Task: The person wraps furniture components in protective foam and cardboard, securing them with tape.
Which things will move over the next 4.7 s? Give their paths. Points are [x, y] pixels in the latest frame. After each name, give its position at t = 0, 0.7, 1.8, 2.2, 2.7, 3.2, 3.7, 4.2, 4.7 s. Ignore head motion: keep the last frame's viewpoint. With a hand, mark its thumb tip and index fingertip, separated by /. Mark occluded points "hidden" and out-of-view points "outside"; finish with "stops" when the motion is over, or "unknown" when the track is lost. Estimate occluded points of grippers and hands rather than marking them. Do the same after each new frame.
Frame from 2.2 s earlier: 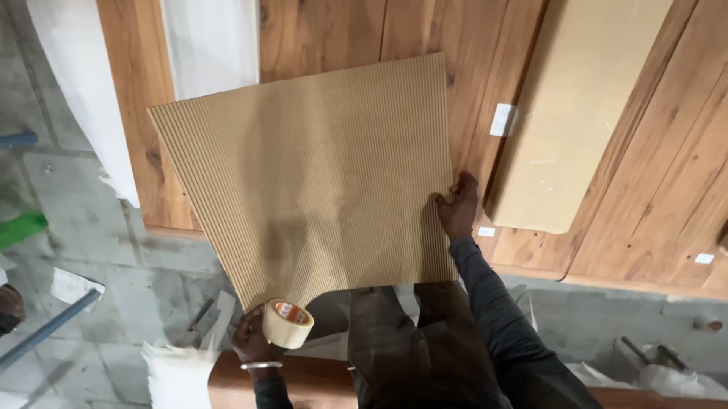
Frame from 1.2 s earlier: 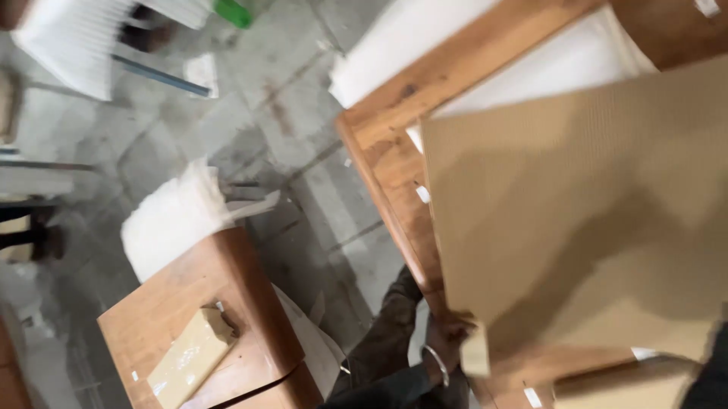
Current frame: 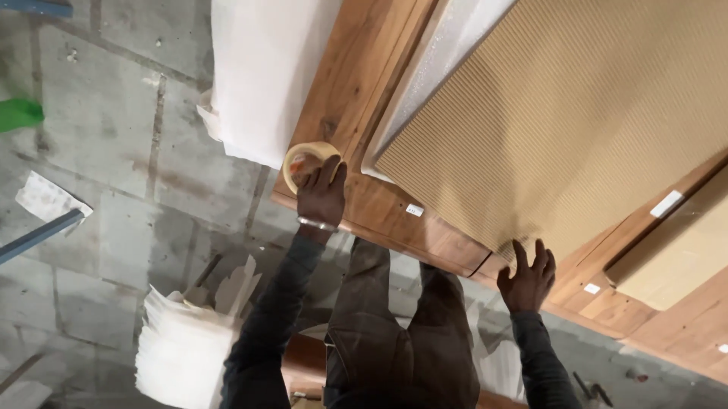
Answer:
brown corrugated cardboard sheet: [563, 114] [563, 114] [563, 114] [563, 114] [563, 114] [548, 164] [553, 116] [527, 142] [527, 142]
white foam-wrapped panel: [438, 68] [417, 72] [392, 97] [244, 167] [519, 150] [549, 120] [511, 138] [507, 135] [520, 138]
left hand: [336, 181]/[343, 165] [376, 140]/[360, 123] [368, 167]/[341, 149] [266, 307]/[256, 285] [512, 227]/[503, 221] [558, 194]/[539, 177] [431, 171]/[405, 140] [424, 144]/[416, 92] [427, 133]/[427, 87]
right hand: [503, 265]/[511, 238] [440, 237]/[445, 226] [401, 186]/[405, 177] [348, 234]/[350, 210] [591, 199]/[593, 178] [639, 122]/[644, 108] [590, 123]/[597, 118] [571, 193]/[614, 194] [581, 201]/[612, 193]

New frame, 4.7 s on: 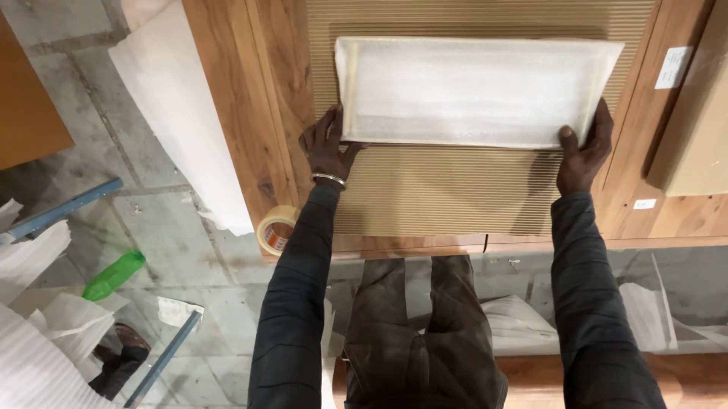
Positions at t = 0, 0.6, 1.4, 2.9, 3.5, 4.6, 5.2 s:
brown corrugated cardboard sheet: [461, 102] [461, 102] [454, 103] [464, 71] [462, 86] [480, 79] [488, 79]
roll of clear packing tape: [279, 231] [279, 231] [279, 231] [279, 231] [279, 231] [292, 220] [314, 216]
white foam-wrapped panel: [472, 91] [455, 90] [449, 76] [449, 76] hidden hidden hidden
left hand: [367, 143]/[338, 108] [357, 141]/[335, 109] [359, 205]/[327, 169] [464, 136]/[448, 87] [448, 134]/[435, 109] [449, 154]/[445, 118] [448, 159]/[447, 121]
right hand: [561, 125]/[597, 97] [566, 119]/[595, 97] [571, 187]/[604, 167] unknown

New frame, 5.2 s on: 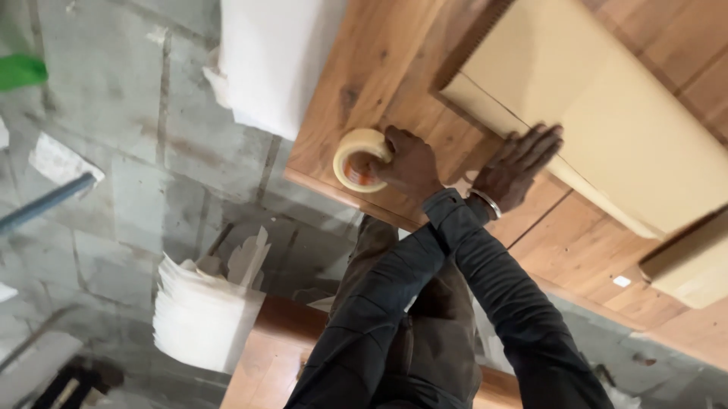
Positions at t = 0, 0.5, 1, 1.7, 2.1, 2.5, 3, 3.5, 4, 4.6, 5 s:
brown corrugated cardboard sheet: [591, 114] [572, 103] [582, 120] [582, 120] [582, 120] [590, 126] [568, 121] [574, 114] [558, 124] [579, 148] [629, 127]
roll of clear packing tape: [364, 160] [672, 163] [652, 168] [676, 179] [674, 175] [598, 204] [602, 207] [579, 207] [555, 208] [613, 261] [702, 219]
left hand: [525, 170]/[560, 138] [525, 161]/[544, 128] [590, 138]/[593, 113] [681, 78]/[665, 72] [674, 82]/[674, 63] [685, 106]/[690, 93] [534, 183]/[561, 167] [526, 178]/[565, 155] [512, 138]/[514, 113] [479, 153]/[466, 138] [535, 72]/[496, 79]
right hand: [370, 162]/[386, 139] [602, 171]/[675, 173] [598, 173]/[675, 151] [597, 178]/[664, 170] [597, 173]/[651, 166] [569, 183]/[559, 182] [574, 181]/[564, 180] [566, 176]/[557, 175] [543, 171]/[539, 168] [581, 211]/[575, 205] [683, 156]/[672, 156]

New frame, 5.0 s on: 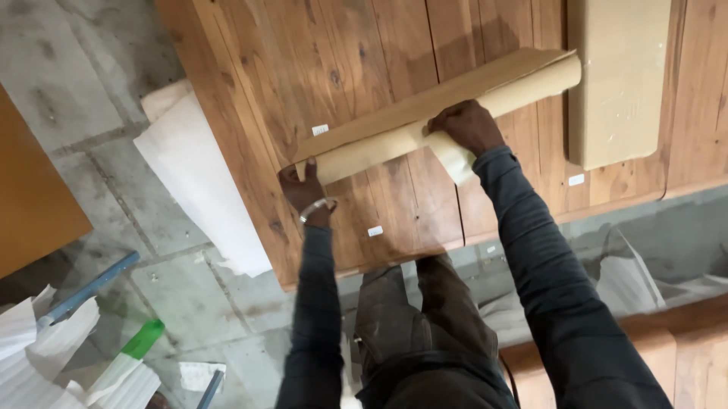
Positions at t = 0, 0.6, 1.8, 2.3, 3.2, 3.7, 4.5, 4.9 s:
brown corrugated cardboard sheet: [432, 119] [436, 105] [470, 107] [454, 155] [436, 171] [433, 158] [441, 149] [427, 145]
roll of clear packing tape: [453, 158] [462, 160] [401, 112] [416, 110] [396, 118] [428, 153] [448, 199] [432, 207]
left hand: [319, 159]/[307, 175] [402, 125]/[400, 107] [448, 144]/[434, 114] [435, 187]/[434, 157] [435, 197]/[428, 173] [408, 182]/[402, 164] [445, 178]/[443, 168] [441, 164]/[435, 164]
right hand: [430, 129]/[436, 129] [437, 162]/[437, 149] [407, 164]/[406, 151] [446, 220]/[447, 216] [381, 96]/[381, 95] [418, 132]/[416, 127] [438, 192]/[450, 164] [427, 179]/[438, 167]

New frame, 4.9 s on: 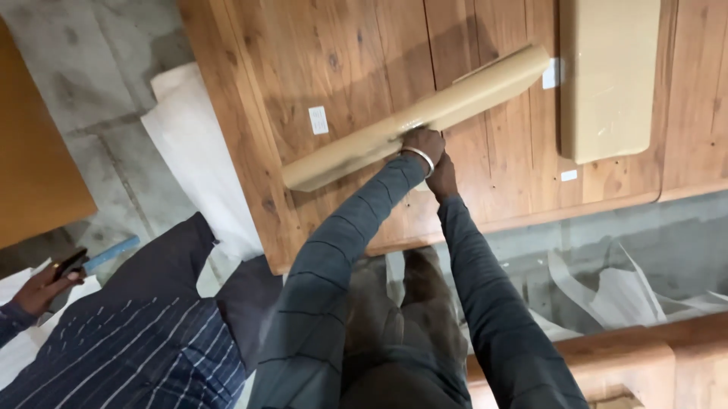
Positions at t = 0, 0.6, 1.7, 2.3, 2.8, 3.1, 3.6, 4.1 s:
brown corrugated cardboard sheet: [419, 119] [415, 115] [436, 156] [423, 157] [419, 157] [420, 154] stops
roll of clear packing tape: [423, 182] [478, 175] [446, 106] [460, 48] [452, 44] stops
left hand: [434, 140]/[429, 141] [437, 139]/[436, 141] [333, 284]/[352, 272] [405, 189]/[411, 195] [326, 178]/[326, 177] [330, 178]/[328, 176] [315, 175]/[325, 172] [327, 177]/[319, 181]
right hand: [420, 155]/[431, 144] [468, 171]/[466, 169] [437, 138]/[429, 126] [465, 72]/[447, 56] [527, 132]/[534, 126] [524, 132]/[525, 124] [543, 114]/[533, 119] [541, 109]/[537, 112]

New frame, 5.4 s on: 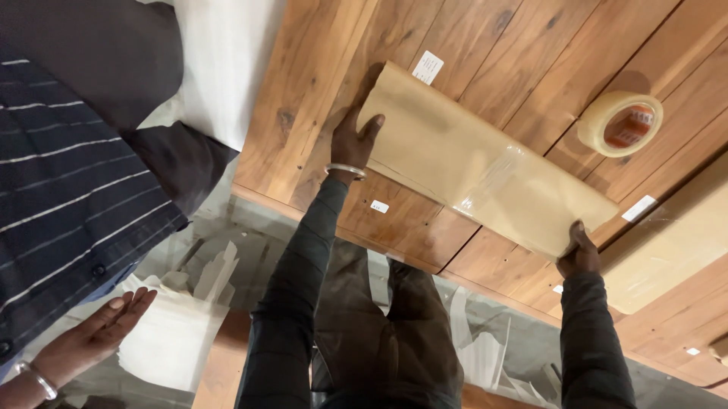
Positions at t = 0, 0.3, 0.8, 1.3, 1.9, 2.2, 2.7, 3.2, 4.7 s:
brown corrugated cardboard sheet: [483, 165] [487, 165] [490, 165] [472, 160] [453, 176] [454, 175] [453, 177] [456, 181] [428, 182]
left hand: [383, 118]/[368, 101] [386, 120]/[371, 110] [387, 121]/[369, 106] [416, 161]/[358, 117] [414, 161]/[351, 113] [411, 161]/[359, 114] [404, 150]/[366, 120] [408, 147]/[381, 123] [401, 141]/[377, 115]
right hand: [579, 223]/[570, 214] [582, 226]/[574, 216] [581, 226]/[571, 210] [542, 204]/[589, 185] [402, 142]/[349, 92] [411, 142]/[366, 94] [413, 141]/[380, 109] [405, 137]/[380, 112] [366, 103]/[368, 89]

